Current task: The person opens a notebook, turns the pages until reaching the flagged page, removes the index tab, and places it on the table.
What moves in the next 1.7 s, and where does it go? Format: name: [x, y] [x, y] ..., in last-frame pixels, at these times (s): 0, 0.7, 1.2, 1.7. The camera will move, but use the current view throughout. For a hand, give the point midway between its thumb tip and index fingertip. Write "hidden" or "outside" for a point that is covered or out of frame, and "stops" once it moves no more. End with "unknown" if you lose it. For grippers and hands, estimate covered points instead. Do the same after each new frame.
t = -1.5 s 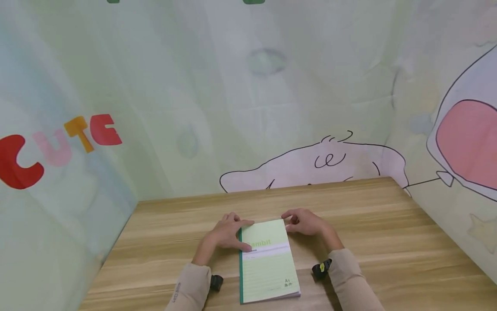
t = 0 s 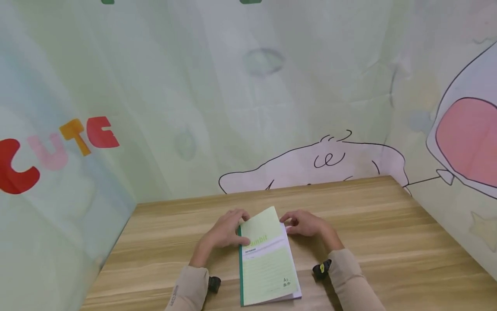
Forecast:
light green lined notebook: [268, 258] [265, 261] [264, 264] [251, 265]
left hand: [242, 228] [245, 213] [235, 203] [215, 206]

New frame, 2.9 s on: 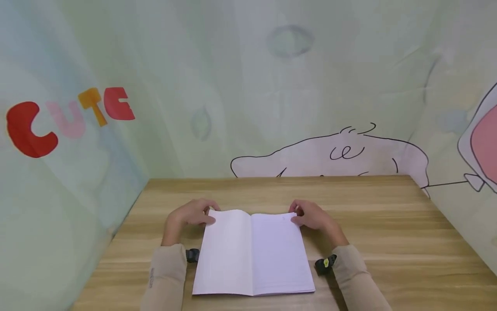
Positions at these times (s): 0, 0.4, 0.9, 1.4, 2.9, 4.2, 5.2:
left hand: [209, 216] [211, 219] [211, 217] [215, 220] [233, 227] [254, 216] [248, 217]
right hand: [282, 216] [289, 213] [289, 213] [287, 212] [280, 207] [258, 215] [262, 213]

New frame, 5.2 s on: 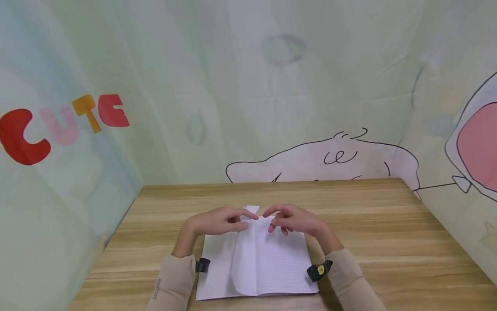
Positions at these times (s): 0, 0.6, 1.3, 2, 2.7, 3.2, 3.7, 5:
light green lined notebook: [256, 256] [256, 255] [256, 256] [256, 256] [256, 256] [257, 256] [261, 248] [260, 246]
left hand: [244, 222] [233, 227] [223, 226] [214, 231] [213, 231] [212, 231] [215, 223] [217, 214]
right hand: [258, 218] [270, 216] [282, 219] [284, 220] [283, 219] [284, 217] [287, 211] [281, 198]

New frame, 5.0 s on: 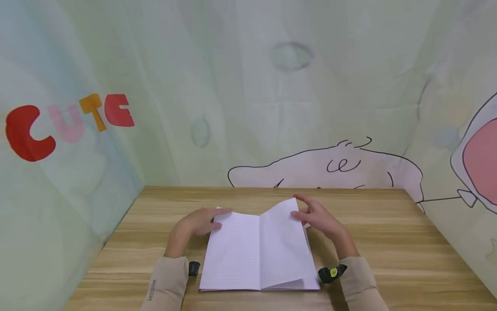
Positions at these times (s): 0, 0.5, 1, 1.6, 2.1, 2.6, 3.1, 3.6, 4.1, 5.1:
left hand: [218, 217] [220, 209] [229, 210] [232, 204] [236, 202] [231, 203] [224, 227] [218, 233] [213, 234] [213, 235]
right hand: [282, 204] [279, 205] [270, 208] [259, 211] [248, 221] [245, 248] [258, 255] [271, 243] [280, 233] [285, 224]

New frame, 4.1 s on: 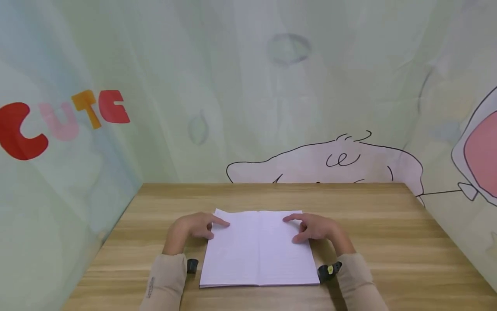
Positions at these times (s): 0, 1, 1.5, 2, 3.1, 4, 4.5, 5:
left hand: [212, 231] [212, 232] [212, 231] [212, 232] [222, 228] [222, 229] [230, 217] [242, 208]
right hand: [279, 229] [284, 220] [284, 215] [286, 212] [278, 217] [268, 212] [254, 221] [246, 224]

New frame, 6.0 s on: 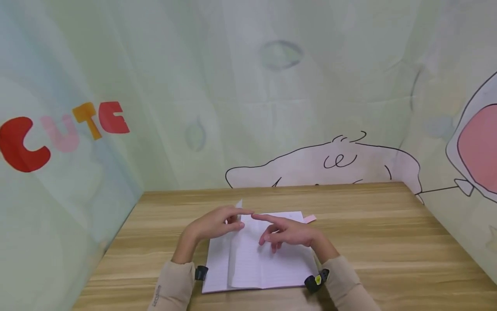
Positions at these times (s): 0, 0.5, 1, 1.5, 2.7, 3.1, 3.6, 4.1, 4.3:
left hand: [240, 218] [233, 216] [227, 217] [223, 223] [221, 227] stops
right hand: [250, 226] [267, 216] [277, 216] [283, 218] [285, 221] [285, 221] [285, 214] [283, 210] [282, 207]

